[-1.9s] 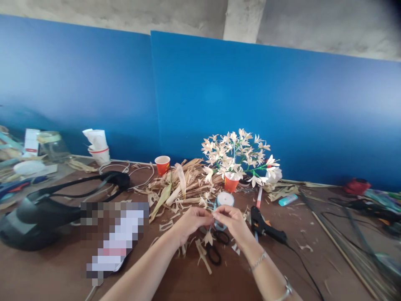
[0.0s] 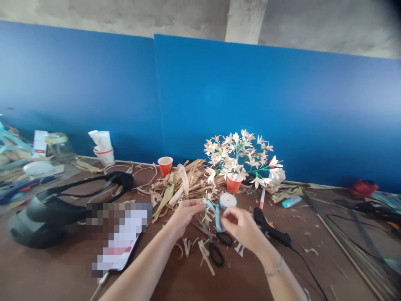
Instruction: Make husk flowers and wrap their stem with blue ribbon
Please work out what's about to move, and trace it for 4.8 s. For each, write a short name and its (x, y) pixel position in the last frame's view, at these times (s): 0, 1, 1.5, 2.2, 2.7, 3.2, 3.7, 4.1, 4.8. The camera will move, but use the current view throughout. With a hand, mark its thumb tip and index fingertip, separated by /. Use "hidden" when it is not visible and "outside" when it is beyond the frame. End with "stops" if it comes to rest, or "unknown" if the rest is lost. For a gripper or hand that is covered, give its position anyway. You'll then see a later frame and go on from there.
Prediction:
small cream husk flower: (206, 209) (193, 207) (199, 205) (210, 212) (209, 213) (208, 213) (208, 213) (211, 213) (212, 213)
black-handled scissors: (217, 245) (221, 233) (216, 225) (215, 223) (214, 223) (214, 225) (215, 223) (218, 220) (218, 222)
light blue ribbon strip: (216, 211) (207, 198) (208, 194) (213, 197) (211, 199) (211, 200) (210, 198) (210, 200) (211, 202)
left hand: (208, 206)/(206, 210) (192, 192)/(192, 192) (197, 195)/(200, 195) (205, 202)/(203, 205) (204, 202)/(202, 205) (202, 200)/(200, 202) stops
right hand: (223, 221)/(223, 222) (228, 240)/(218, 229) (211, 228)/(210, 217) (209, 221)/(208, 211) (207, 222)/(207, 213) (209, 222)/(208, 213) (209, 221)/(208, 212) (211, 221)/(208, 217) (213, 221)/(209, 213)

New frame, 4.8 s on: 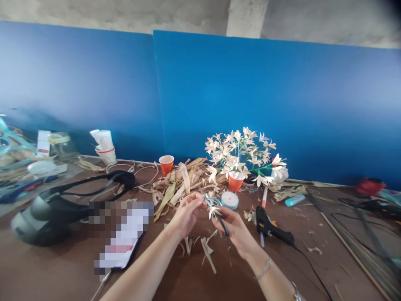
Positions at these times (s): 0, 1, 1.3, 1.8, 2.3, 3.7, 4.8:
small cream husk flower: (214, 212) (216, 213) (216, 214) (216, 215) (216, 216) (212, 221) (205, 210)
black-handled scissors: (220, 221) (221, 221) (221, 221) (221, 221) (222, 221) (223, 220) (227, 214)
right hand: (215, 219)/(210, 212) (213, 220)/(211, 215) (213, 222)/(212, 214) (215, 221)/(212, 214) (216, 221)/(213, 215) (218, 221)/(214, 215) (222, 214)/(223, 204)

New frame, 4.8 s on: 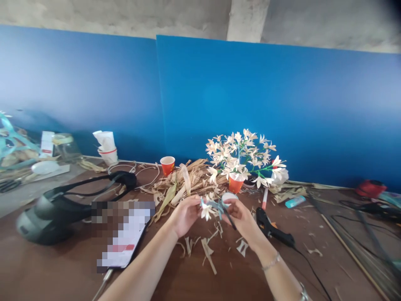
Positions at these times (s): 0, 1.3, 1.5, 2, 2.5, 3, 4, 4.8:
small cream husk flower: (206, 211) (222, 218) (232, 199) (219, 205) (222, 212) (220, 212) (224, 210) (215, 219)
black-handled scissors: (227, 216) (218, 234) stops
light blue ribbon strip: (216, 206) (205, 238) stops
left hand: (203, 201)/(202, 203) (215, 214)/(215, 215) (217, 209)/(217, 215) (221, 213)/(217, 212) (221, 215)/(222, 215) (219, 215)/(220, 219) (216, 207)/(215, 215) (214, 208)/(212, 213)
right hand: (222, 215)/(224, 205) (222, 216)/(217, 216) (226, 209)/(225, 212) (222, 215)/(218, 213) (222, 215)/(221, 221) (221, 217)/(217, 220) (220, 213)/(220, 221) (218, 219)/(214, 223)

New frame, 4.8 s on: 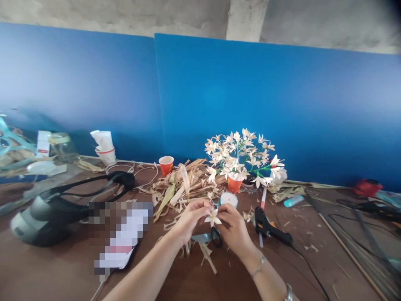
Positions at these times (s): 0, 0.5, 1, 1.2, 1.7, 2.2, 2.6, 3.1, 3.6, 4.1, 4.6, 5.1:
small cream husk flower: (214, 218) (219, 207) (220, 206) (221, 205) (227, 197) (211, 196) (213, 193) stops
left hand: (212, 208)/(210, 213) (214, 208)/(212, 214) (218, 213)/(216, 217) (217, 210)/(216, 216) (196, 191)/(198, 193) (198, 194)/(198, 194) (198, 195)/(198, 195) (199, 199)/(200, 199) (200, 206)/(202, 204) (194, 200)/(195, 194) (188, 194)/(191, 193) (187, 194)/(191, 193)
right hand: (217, 219)/(213, 223) (219, 213)/(220, 221) (221, 211)/(220, 217) (221, 212)/(220, 217) (226, 208)/(228, 213) (217, 199)/(218, 201) (223, 196)/(219, 199) (224, 209)/(222, 213) (225, 213)/(222, 218) (235, 202)/(236, 212) (215, 205)/(215, 205) (219, 201)/(218, 203)

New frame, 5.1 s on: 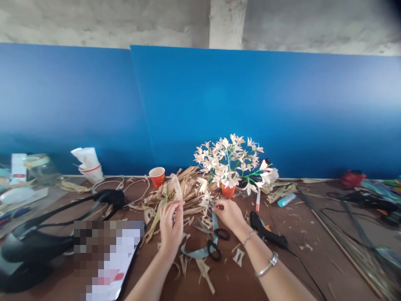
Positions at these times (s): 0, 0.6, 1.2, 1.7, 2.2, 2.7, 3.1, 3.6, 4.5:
small cream husk flower: (206, 201) (206, 201) (206, 201) (206, 201) (206, 201) (201, 217) (200, 217) stops
left hand: (181, 207)/(185, 205) (177, 207)/(180, 202) (175, 207)/(178, 202) (176, 209)/(180, 203) (195, 214)/(196, 207) (199, 220)/(201, 223) (198, 218)/(201, 217) stops
right hand: (214, 208)/(214, 210) (220, 208)/(218, 210) (220, 196)/(217, 196) (214, 195)/(212, 196) unknown

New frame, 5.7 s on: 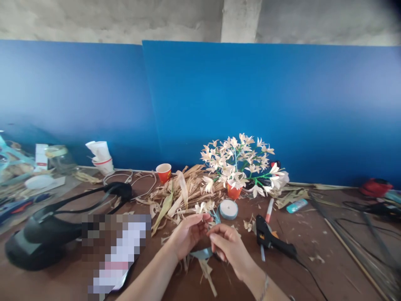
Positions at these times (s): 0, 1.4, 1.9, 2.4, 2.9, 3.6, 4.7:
left hand: (202, 217)/(208, 217) (203, 216)/(209, 216) (203, 216)/(210, 216) (203, 216)/(209, 215) (206, 218)/(212, 218) (210, 221)/(217, 224) (206, 215)/(208, 216)

